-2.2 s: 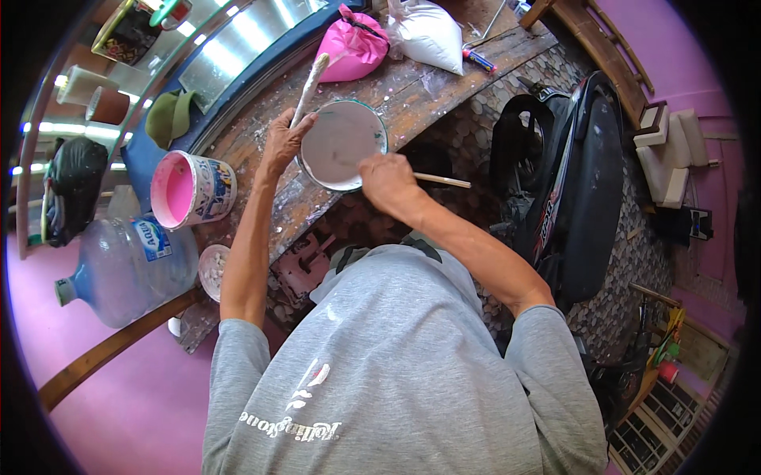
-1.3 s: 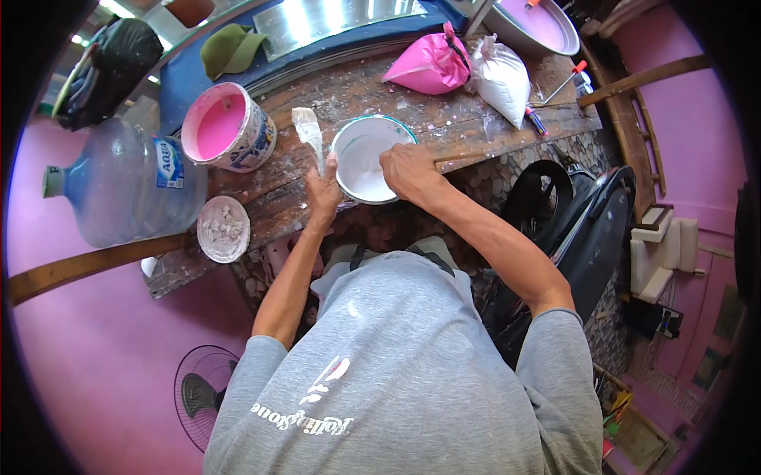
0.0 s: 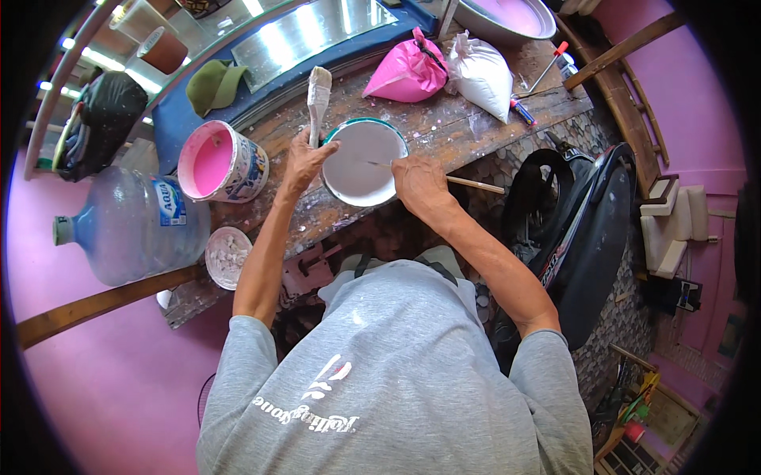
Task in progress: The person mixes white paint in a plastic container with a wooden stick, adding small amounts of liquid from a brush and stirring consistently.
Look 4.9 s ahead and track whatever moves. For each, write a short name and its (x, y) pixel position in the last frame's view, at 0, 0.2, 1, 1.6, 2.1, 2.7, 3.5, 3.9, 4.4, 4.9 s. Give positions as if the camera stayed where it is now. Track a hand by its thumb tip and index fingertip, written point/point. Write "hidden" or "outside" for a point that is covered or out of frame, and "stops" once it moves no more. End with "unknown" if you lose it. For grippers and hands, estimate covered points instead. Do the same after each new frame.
wooden stirring stick: (438, 177) (435, 169) (427, 179) (426, 188) (440, 182) (445, 176) (439, 186) (446, 175) (440, 187) (446, 171)
white paint-covered paintbrush: (316, 109) (315, 112) (315, 117) (319, 117) (328, 117) stops

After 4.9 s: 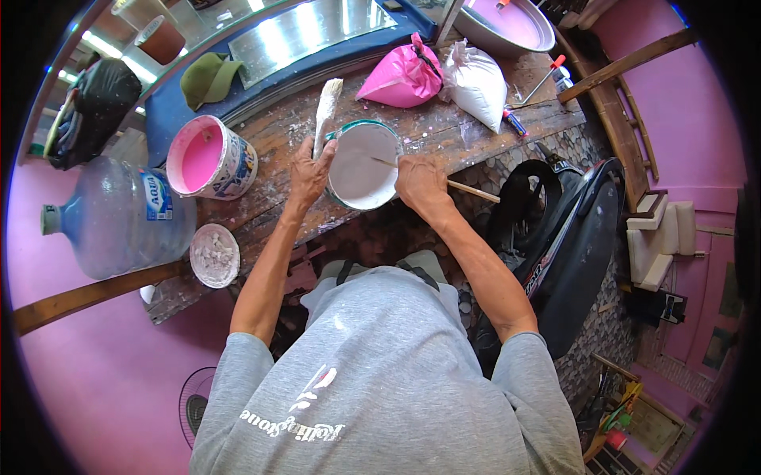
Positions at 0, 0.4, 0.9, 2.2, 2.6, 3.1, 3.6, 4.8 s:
wooden stirring stick: (435, 179) (436, 187) (440, 195) (428, 227) (429, 227) (438, 215) (438, 201) (434, 210)
white paint-covered paintbrush: (325, 119) (325, 119) (322, 118) (342, 114) (346, 115) (348, 114) (345, 108) (339, 109)
left hand: (334, 143)/(328, 150) (334, 141)/(327, 150) (333, 141)/(326, 149) (349, 140)/(339, 146) (355, 139)/(339, 146) (356, 140)/(342, 145) (352, 133)/(341, 139) (348, 134)/(335, 139)
right hand: (399, 176)/(401, 173) (400, 179)/(403, 178) (399, 189)/(403, 186) (399, 209)/(402, 210) (397, 211)/(400, 210) (403, 201)/(406, 204) (409, 194)/(412, 195) (400, 197)/(403, 196)

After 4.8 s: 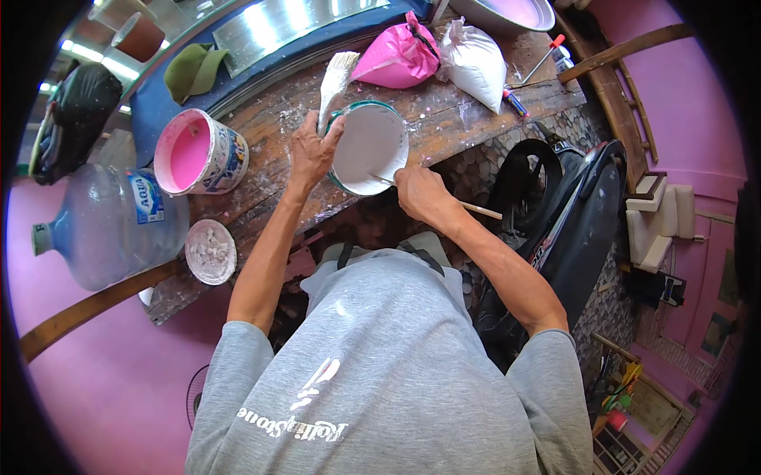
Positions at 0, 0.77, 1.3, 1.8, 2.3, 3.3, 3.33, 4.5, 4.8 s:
wooden stirring stick: (436, 196) (436, 195) (433, 202) (453, 182) (434, 148) (410, 155) (411, 152) (422, 171) (438, 171)
white paint-covered paintbrush: (332, 93) (357, 96) (322, 96) (304, 97) (308, 101) (306, 105) (310, 104) (317, 103) (326, 103)
left hand: (342, 119)/(328, 125) (367, 125)/(348, 130) (335, 121)/(323, 128) (321, 120)/(311, 127) (325, 124)/(317, 129) (320, 129)/(313, 136) (323, 128)/(316, 134) (328, 129)/(319, 135) (338, 128)/(327, 135)
right hand: (400, 184)/(403, 182) (406, 179)/(407, 181) (422, 196)/(422, 194) (429, 180)/(434, 175) (407, 148)/(407, 148) (368, 156)/(369, 158) (368, 156)/(369, 158) (388, 164)/(386, 162) (399, 164)/(399, 162)

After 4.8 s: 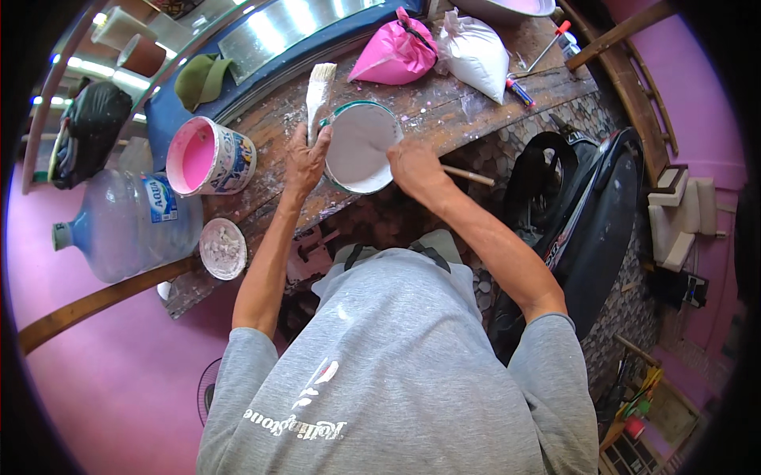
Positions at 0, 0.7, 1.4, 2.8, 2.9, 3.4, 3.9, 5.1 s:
wooden stirring stick: (433, 164) (432, 157) (432, 147) (434, 154) (434, 173) (425, 155) (424, 173) (410, 166)
right hand: (392, 159)/(393, 157) (394, 154)/(395, 153) (390, 145)/(395, 146) (391, 151)/(395, 149) (390, 164)/(393, 161) (385, 152)/(390, 150) (389, 163)/(391, 160) (374, 159)/(378, 157)

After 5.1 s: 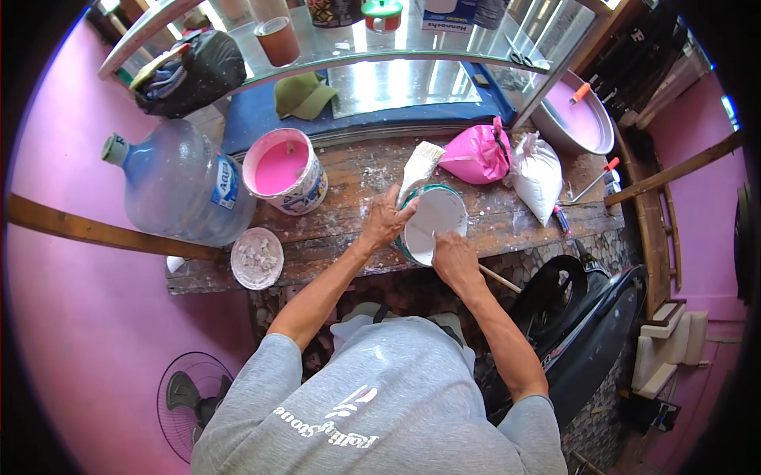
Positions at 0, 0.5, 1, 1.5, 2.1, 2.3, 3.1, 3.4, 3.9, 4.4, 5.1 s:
teal plastic container of white paint: (433, 224) (428, 219) (399, 220) (397, 220) (392, 228) (401, 228) (412, 215) stops
wooden stirring stick: (467, 260) (466, 260) (451, 244) (456, 251) (460, 260) (467, 265) (462, 243) (461, 247) (457, 244) (462, 242) (454, 247)
white paint-covered paintbrush: (415, 173) (404, 168) (351, 198) (380, 160) (388, 169) (391, 168) (384, 167) (394, 170) (389, 168) stops
left hand: (418, 202)/(403, 197) (404, 197)/(395, 192) (361, 217)/(353, 221) (386, 186)/(370, 187) (381, 200)/(379, 199) (384, 201)/(383, 198) (391, 202)/(386, 200) stops
right hand: (442, 244)/(444, 242) (440, 247)/(441, 248) (423, 239)/(424, 240) (431, 243)/(431, 245) (435, 251)/(434, 251) (443, 254)/(442, 253) (434, 232)/(433, 231) stops

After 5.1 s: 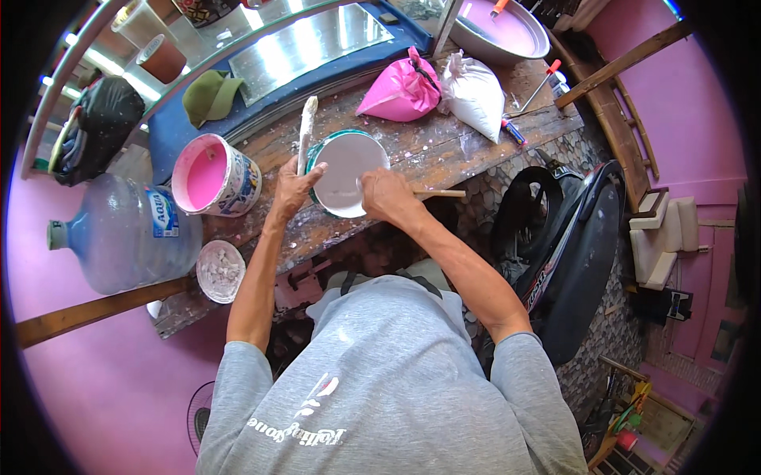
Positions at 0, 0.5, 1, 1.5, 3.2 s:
wooden stirring stick: (401, 192) (410, 182) (425, 185) (421, 206) (399, 198)
right hand: (370, 187)/(370, 184) (377, 176)/(379, 178) (391, 179)/(393, 179) (388, 194)/(394, 194) (358, 187)/(358, 187)

